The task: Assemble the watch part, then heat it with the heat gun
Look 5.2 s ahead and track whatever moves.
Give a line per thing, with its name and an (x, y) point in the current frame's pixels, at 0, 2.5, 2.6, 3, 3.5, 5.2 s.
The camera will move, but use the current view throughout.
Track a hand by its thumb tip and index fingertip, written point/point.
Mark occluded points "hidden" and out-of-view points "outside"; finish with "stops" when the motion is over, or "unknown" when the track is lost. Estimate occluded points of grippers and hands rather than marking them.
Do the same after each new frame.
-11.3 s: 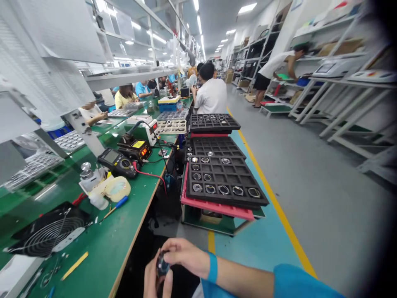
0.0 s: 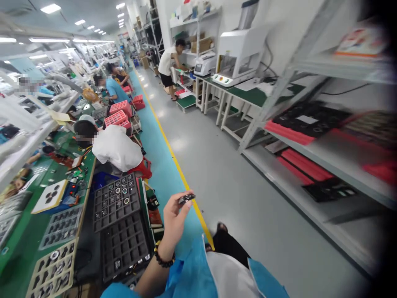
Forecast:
round black watch case: (187, 198) hidden hidden hidden (116, 115) (112, 104)
black heat gun: hidden (92, 129) (92, 129) (91, 131) (95, 118) (105, 102)

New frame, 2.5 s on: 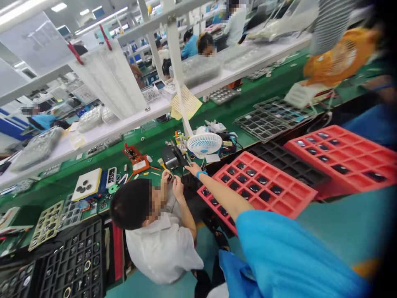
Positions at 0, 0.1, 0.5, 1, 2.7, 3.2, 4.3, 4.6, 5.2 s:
round black watch case: hidden hidden hidden (198, 262) (260, 233) (263, 220) outside outside outside
black heat gun: (180, 156) (180, 156) (180, 152) (194, 160) (236, 215) (242, 216) (238, 265) (245, 257) (250, 256)

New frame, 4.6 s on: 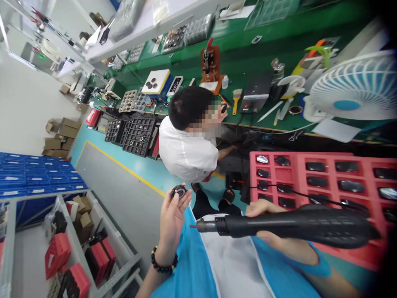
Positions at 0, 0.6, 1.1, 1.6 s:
round black watch case: (179, 192) (183, 197) (178, 203) (170, 204)
black heat gun: (282, 225) (293, 234) (272, 239) (257, 228)
left hand: (177, 193)/(180, 187) (185, 198)/(186, 191) (178, 207)/(178, 197) (172, 210)/(171, 199)
right hand: (254, 227)/(251, 216) (301, 238)/(279, 215) (256, 229)/(248, 201) (256, 237)/(243, 216)

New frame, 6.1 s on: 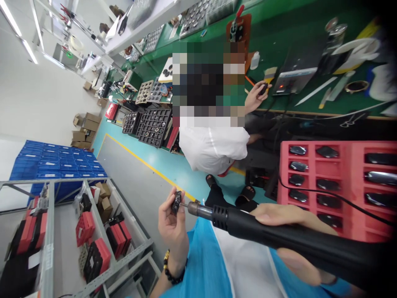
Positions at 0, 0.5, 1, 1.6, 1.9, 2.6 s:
black heat gun: (285, 238) (289, 240) (291, 236) (288, 232) (286, 231) (291, 233)
right hand: (278, 245)/(261, 220) (280, 245)/(263, 220) (278, 239)/(265, 216) (282, 239)/(265, 216) (278, 239)/(261, 215) (280, 235)/(264, 214)

